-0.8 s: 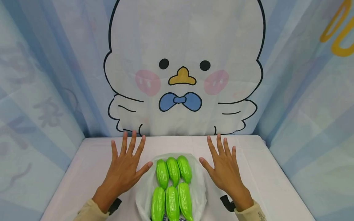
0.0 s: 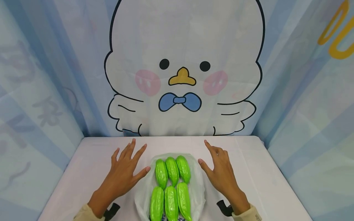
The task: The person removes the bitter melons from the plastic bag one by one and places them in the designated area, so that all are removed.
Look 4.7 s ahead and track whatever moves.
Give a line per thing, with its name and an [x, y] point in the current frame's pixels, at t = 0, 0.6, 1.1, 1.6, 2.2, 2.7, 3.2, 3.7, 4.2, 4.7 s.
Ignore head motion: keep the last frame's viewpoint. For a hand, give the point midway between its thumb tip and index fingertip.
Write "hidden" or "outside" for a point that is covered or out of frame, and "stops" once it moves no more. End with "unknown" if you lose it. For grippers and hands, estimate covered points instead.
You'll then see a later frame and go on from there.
green bitter melon: [184, 169] [184, 169] [184, 169] [184, 169] [184, 168] [184, 168] [184, 168] [186, 169] [187, 170] [191, 169]
left hand: [149, 155] [150, 168] [151, 173] [151, 176] stops
right hand: [202, 150] [195, 156] [189, 161] [184, 165] [181, 167] [181, 165] [182, 165] [183, 165] [185, 167] [190, 166]

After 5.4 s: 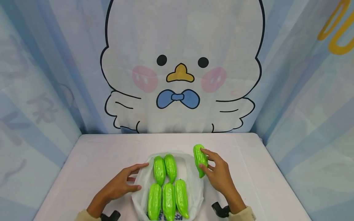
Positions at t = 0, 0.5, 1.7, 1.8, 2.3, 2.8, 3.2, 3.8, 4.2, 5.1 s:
green bitter melon: [200, 160] [207, 159] [207, 164] stops
right hand: [200, 157] [207, 155] [208, 158] [209, 157] [208, 152] [197, 154] [188, 158] [178, 163] [174, 164] [169, 165]

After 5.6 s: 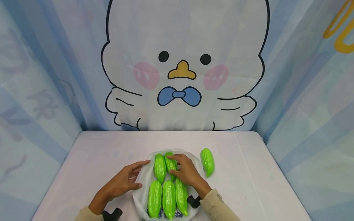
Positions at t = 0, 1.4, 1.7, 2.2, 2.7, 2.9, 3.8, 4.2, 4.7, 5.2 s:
green bitter melon: [171, 165] [174, 163] [177, 160] [186, 157] [197, 155] [202, 154] [217, 154] [223, 157] [223, 160] [222, 162]
right hand: [170, 163] [173, 162] [177, 160] [186, 156] [197, 154] [201, 154] [218, 153] [222, 155] [223, 158] [222, 159]

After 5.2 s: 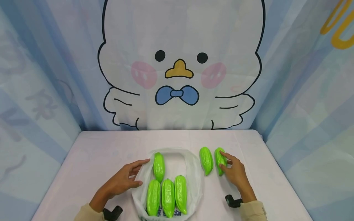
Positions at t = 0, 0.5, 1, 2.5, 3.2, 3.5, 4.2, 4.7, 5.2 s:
right hand: [221, 158] [221, 155] [213, 150] [172, 162] [162, 164] [159, 165] [157, 167] [158, 166] [161, 163]

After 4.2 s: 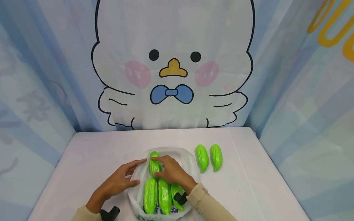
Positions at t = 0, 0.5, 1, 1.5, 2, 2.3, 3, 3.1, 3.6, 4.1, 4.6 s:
green bitter melon: [155, 165] [155, 165] [158, 163] [160, 162] [164, 159] [169, 157] [185, 151] [187, 151] [199, 147] [215, 146] [224, 148]
right hand: [154, 166] [154, 165] [157, 162] [159, 161] [164, 158] [169, 157] [185, 151] [188, 150] [200, 147] [217, 144] [225, 146]

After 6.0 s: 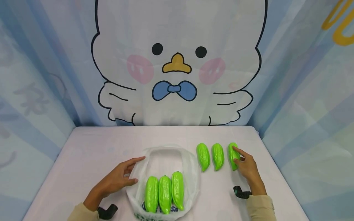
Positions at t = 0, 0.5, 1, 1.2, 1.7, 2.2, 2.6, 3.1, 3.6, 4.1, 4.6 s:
green bitter melon: [178, 190] [178, 190] [178, 190] [178, 190] [178, 190] [178, 190] [178, 190] [178, 190] [179, 188] [181, 187] [189, 183]
right hand: [234, 152] [235, 151] [228, 151] [224, 153] [210, 160] [195, 169] [185, 175] [176, 181] [176, 185] [179, 182] [187, 179]

